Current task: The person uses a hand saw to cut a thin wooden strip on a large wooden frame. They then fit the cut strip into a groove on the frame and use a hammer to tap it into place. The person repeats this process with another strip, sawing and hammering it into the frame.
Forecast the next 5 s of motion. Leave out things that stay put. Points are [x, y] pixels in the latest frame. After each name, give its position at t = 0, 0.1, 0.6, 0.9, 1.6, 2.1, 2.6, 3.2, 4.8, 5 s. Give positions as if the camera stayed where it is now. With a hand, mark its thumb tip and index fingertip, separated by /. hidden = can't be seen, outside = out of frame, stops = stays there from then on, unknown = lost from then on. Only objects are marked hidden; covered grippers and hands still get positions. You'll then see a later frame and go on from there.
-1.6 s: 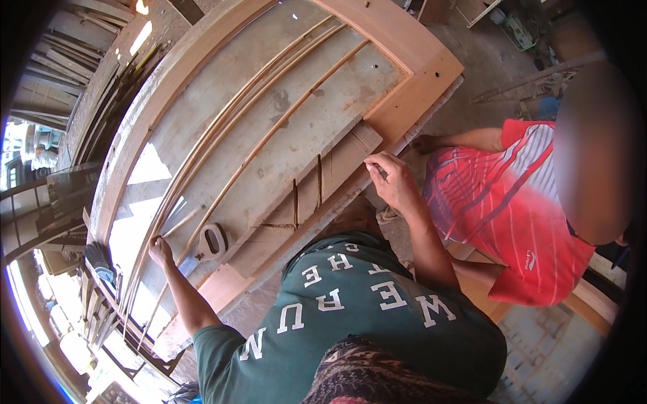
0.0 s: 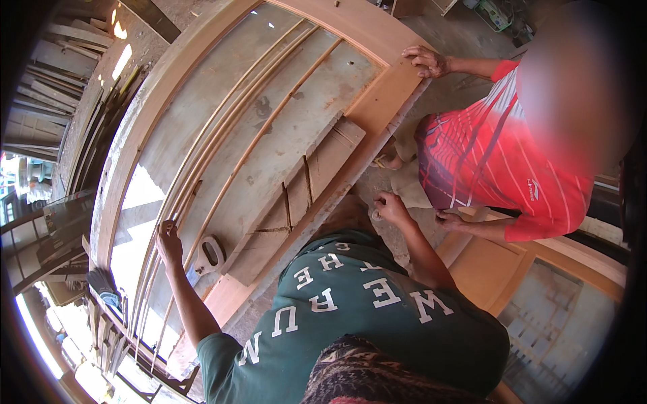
long thin wooden strip: [205, 159] [205, 159] [205, 159] [191, 185] [174, 204] [174, 286] [212, 319] [210, 250] hidden outside
left hand: [173, 227]/[172, 223] [172, 225]/[172, 220] [158, 240]/[154, 242] [152, 269]/[157, 275] [144, 299]/[144, 296] [138, 314]/[140, 316] [153, 335]/[156, 336] [182, 278]/[185, 279] unknown
right hand: [375, 202]/[375, 199] [375, 211]/[375, 211] [382, 217]/[382, 221] [386, 213]/[385, 216] [292, 126]/[270, 100] [295, 132]/[287, 122] [324, 174]/[317, 165] [312, 112]/[301, 104] [279, 271]/[268, 260] [278, 265]/[268, 252]

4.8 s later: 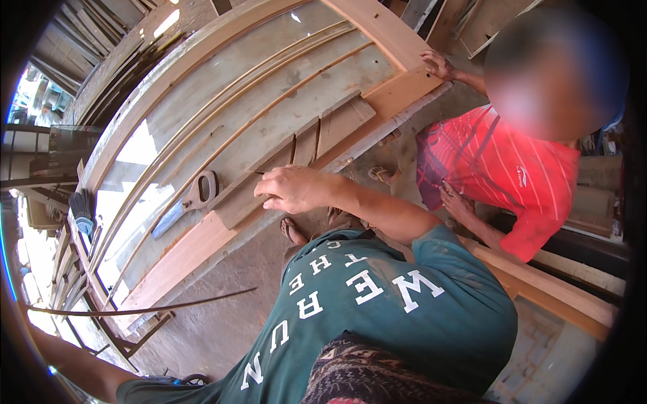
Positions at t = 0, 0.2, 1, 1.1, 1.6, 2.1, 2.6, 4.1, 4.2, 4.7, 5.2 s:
hand saw with wooden handle: [187, 204] [187, 204] [187, 204] [187, 204] [187, 204] [187, 204] [187, 204] [181, 205] [174, 208] [139, 147] [169, 112]
wooden miter box: [301, 151] [301, 151] [301, 151] [301, 151] [301, 151] [301, 151] [301, 151] [301, 151] [301, 151] [270, 173] [259, 184]
long thin wooden strip: hidden [50, 312] [223, 172] [231, 178] [237, 198] [236, 200] [234, 204] [200, 237] [200, 237] [203, 240] [210, 228]
right hand: [267, 207]/[260, 195] [270, 196]/[264, 184] [265, 122]/[262, 115] [255, 150]/[257, 147] [269, 164]/[272, 164] [362, 97]/[366, 96] [346, 111]/[349, 110] [223, 179]/[215, 185] [216, 181]/[207, 183] [209, 118]/[209, 117] [276, 90]/[287, 114]

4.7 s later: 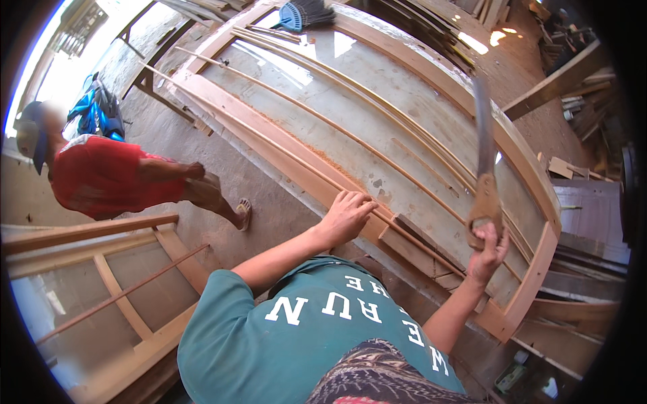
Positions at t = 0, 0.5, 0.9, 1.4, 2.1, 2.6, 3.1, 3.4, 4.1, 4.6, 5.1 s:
hand saw with wooden handle: [486, 177] [529, 247] [461, 243] [281, 130] [276, 60] [287, 53] [226, 60] [234, 45] [253, 31] [263, 25] [256, 25]
long thin wooden strip: [318, 174] [318, 164] [307, 139] [307, 139] [307, 139] [286, 142] [294, 157] [304, 155] [304, 162] [311, 178] [311, 178]
left hand: [367, 220]/[377, 205] [308, 189]/[302, 160] [293, 226]/[296, 213] [247, 214]/[250, 203] [233, 140]/[233, 126] [226, 123]/[228, 110] [220, 115]/[225, 108] [223, 110]/[229, 106] [246, 127]/[253, 125] [220, 92]/[219, 84] [240, 109]/[246, 97]
right hand: [492, 225]/[491, 222] [517, 288]/[502, 298] [468, 280]/[454, 292] [345, 168]/[344, 184] [327, 83]/[324, 99] [335, 76]/[332, 92] [268, 72]/[273, 82] [275, 60]/[277, 72] [300, 54]/[297, 68] [311, 65]/[306, 78] [294, 74]/[290, 86]

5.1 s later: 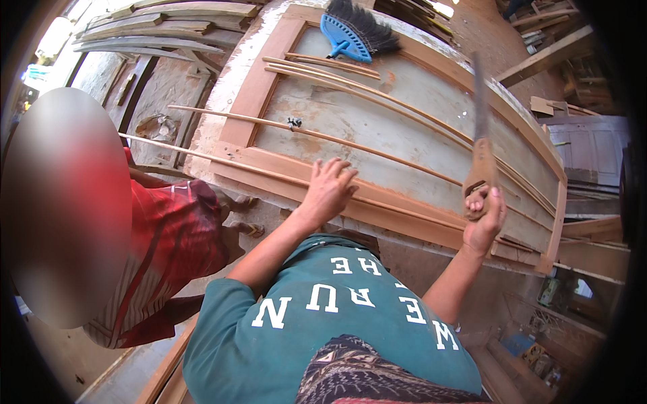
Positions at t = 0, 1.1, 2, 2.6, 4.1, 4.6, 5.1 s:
hand saw with wooden handle: [482, 141] [506, 245] [518, 259] [524, 263] [464, 184] [469, 171] [528, 212]
long thin wooden strip: [359, 200] [359, 200] [359, 200] [359, 200] [352, 178] [365, 189] [371, 197]
left hand: [352, 189]/[354, 172] [374, 101]/[382, 93] [374, 94]/[380, 93] [397, 110]/[404, 92] [356, 212]/[359, 199] [348, 208]/[354, 200] [375, 217]/[383, 212]
right hand: [495, 189]/[481, 193] [509, 273]/[500, 280] [515, 289]/[506, 292] [522, 296]/[513, 296] [483, 228]/[471, 222] [476, 233]/[463, 214] [516, 254]/[514, 238]

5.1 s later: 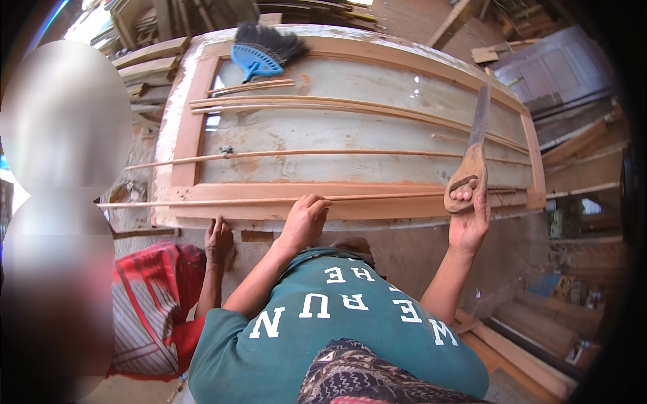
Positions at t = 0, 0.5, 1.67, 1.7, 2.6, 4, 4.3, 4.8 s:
hand saw with wooden handle: [475, 146] [521, 187] [549, 197] [548, 195] [445, 167] [367, 120] [399, 114] [437, 113]
long thin wooden strip: [339, 199] [338, 200] [315, 187] [315, 187] [315, 187] [319, 196] stops
left hand: [325, 211]/[331, 205] [351, 208]/[357, 203] [365, 314]/[354, 304] [367, 314]/[355, 304] [332, 257]/[325, 246] [277, 201]/[273, 188] [313, 199]/[307, 185] [310, 177]/[299, 168]
right hand: [480, 195]/[471, 179] [512, 221]/[506, 210] [529, 205]/[525, 202] [528, 204]/[524, 201] [448, 200]/[446, 189] [384, 179]/[380, 169] [421, 145]/[421, 157] [458, 141]/[458, 155]

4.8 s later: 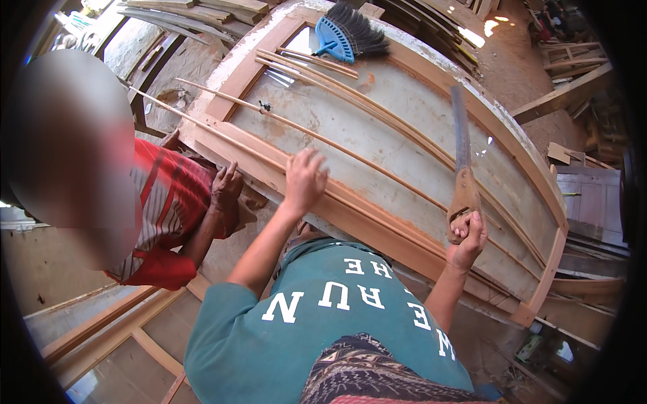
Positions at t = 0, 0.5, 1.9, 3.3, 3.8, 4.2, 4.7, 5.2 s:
hand saw with wooden handle: [464, 170] [398, 155] [369, 136] stops
long thin wooden strip: [374, 167] [374, 167] [363, 162] [354, 164] [359, 165] [356, 167] [345, 168] [398, 215]
left hand: [324, 168]/[320, 154] [255, 114]/[253, 107] [257, 109]/[256, 109] [229, 95]/[225, 99] [233, 102]/[231, 100] [226, 102]/[225, 102] [192, 90]/[188, 91] [190, 64]/[188, 64]
right hand: [477, 212]/[469, 226] [419, 199]/[419, 195] [388, 183]/[389, 171] [350, 302]/[344, 295] [375, 181]/[375, 168] [382, 178]/[381, 173] [384, 180]/[382, 176] [380, 192]/[377, 186]

